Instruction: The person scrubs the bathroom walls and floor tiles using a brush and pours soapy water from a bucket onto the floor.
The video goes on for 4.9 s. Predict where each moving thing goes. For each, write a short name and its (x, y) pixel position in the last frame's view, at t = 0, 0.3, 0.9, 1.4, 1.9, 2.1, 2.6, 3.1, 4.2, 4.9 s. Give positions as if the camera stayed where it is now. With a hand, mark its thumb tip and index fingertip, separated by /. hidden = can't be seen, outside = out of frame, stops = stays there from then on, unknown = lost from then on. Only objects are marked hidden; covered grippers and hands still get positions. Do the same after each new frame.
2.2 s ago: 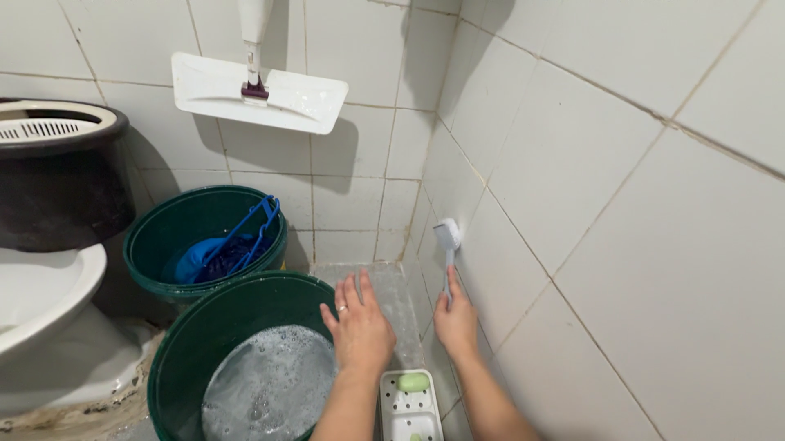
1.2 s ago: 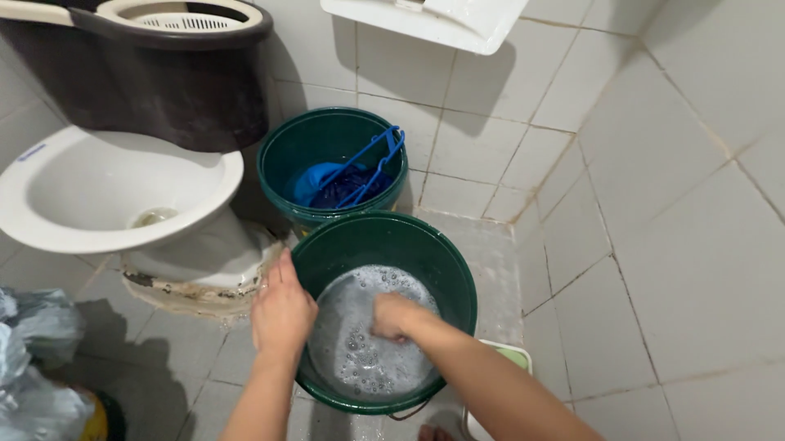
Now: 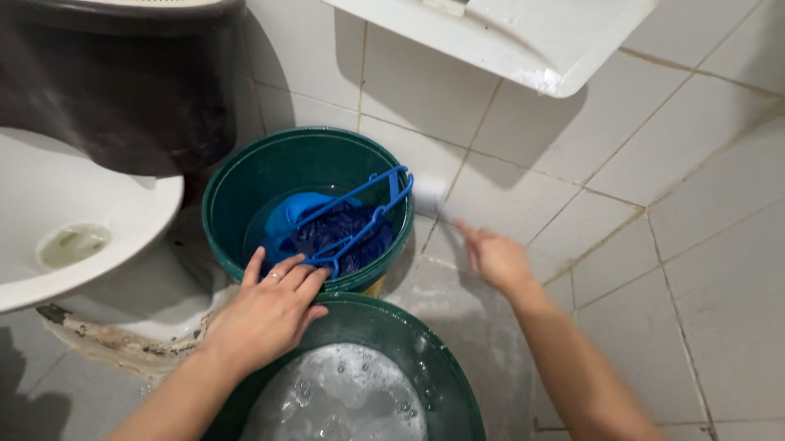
grey and white scrub brush: (439, 208) (560, 142) (534, 227) (416, 266) (510, 360) (504, 371) (486, 400) (465, 433) (461, 351) (395, 356)
green bucket of soapy water: (350, 386) (350, 386) (350, 386) (350, 386) (350, 386) (350, 386) (339, 424) (291, 430) (293, 413) (182, 395)
left hand: (321, 307)/(323, 263) (326, 304)/(325, 261) (323, 304)/(323, 263) (323, 309)/(320, 269) (338, 311)/(331, 277) (347, 310)/(337, 277) (240, 393)/(225, 371) outside outside outside
right hand: (477, 241)/(464, 213) (552, 211)/(557, 181) (549, 278)/(564, 254) (436, 294)/(437, 282) (508, 401)/(509, 388) (495, 430)/(501, 413) outside outside/(476, 428) (474, 387)/(472, 370) (430, 384)/(430, 388)

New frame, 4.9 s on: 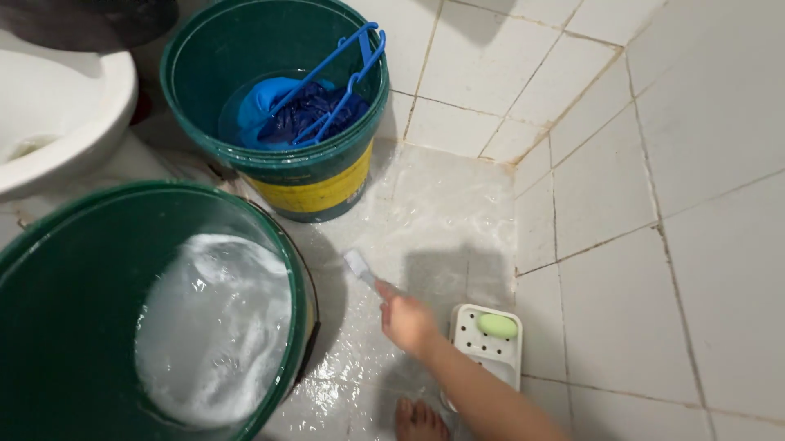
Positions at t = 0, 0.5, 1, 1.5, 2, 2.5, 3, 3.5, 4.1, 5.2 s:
grey and white scrub brush: (365, 272) (367, 268) (411, 196) (371, 173) (485, 217) (523, 220) (515, 251) (515, 243) (434, 285) (559, 225)
green bucket of soapy water: (153, 318) (227, 314) stops
green bucket with blue hanger and laundry: (277, 100) (277, 100) (284, 106) (259, 101) (256, 108) (259, 110) (254, 112) (259, 106) (265, 103) (248, 103)
left hand: (397, 385)/(412, 404) (297, 186)/(283, 139) (320, 175)/(303, 165) (283, 171)/(268, 157) (278, 176)/(265, 163) (286, 183)/(274, 174) (280, 185)/(269, 175) (291, 173)/(276, 165) (302, 168)/(285, 161) (296, 166)/(278, 156)
right hand: (400, 293)/(402, 299) (422, 287)/(419, 279) (441, 214)/(436, 203) (408, 184)/(406, 177) (502, 237)/(501, 229) (533, 241)/(525, 220) (524, 272)/(519, 253) (499, 281)/(495, 246) (468, 332)/(468, 320) (531, 269)/(546, 245)

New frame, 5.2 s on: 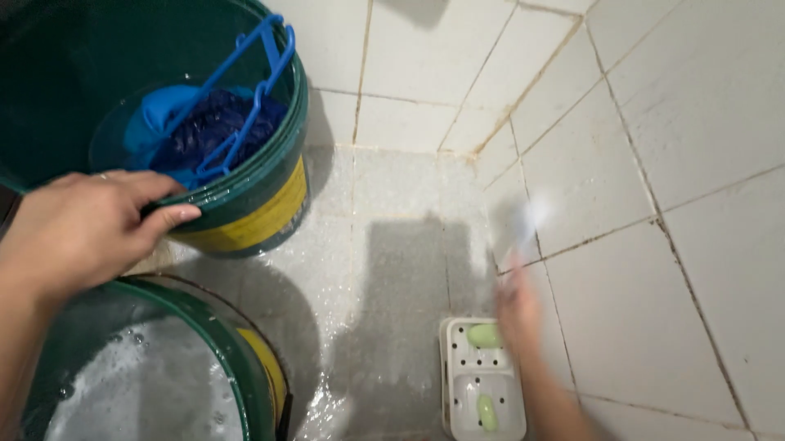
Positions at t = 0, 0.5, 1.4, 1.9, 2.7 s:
grey and white scrub brush: (527, 230) (490, 232) (467, 286) (284, 279) hidden
green bucket with blue hanger and laundry: (150, 116) (163, 120) (180, 106) (233, 129) (233, 129)
left hand: (193, 208)/(173, 194) (203, 215)/(187, 200) (186, 206)/(146, 186) outside unknown
right hand: (500, 281)/(514, 253) (478, 248)/(493, 228) (455, 311)/(462, 290) (319, 350)/(314, 306) unknown

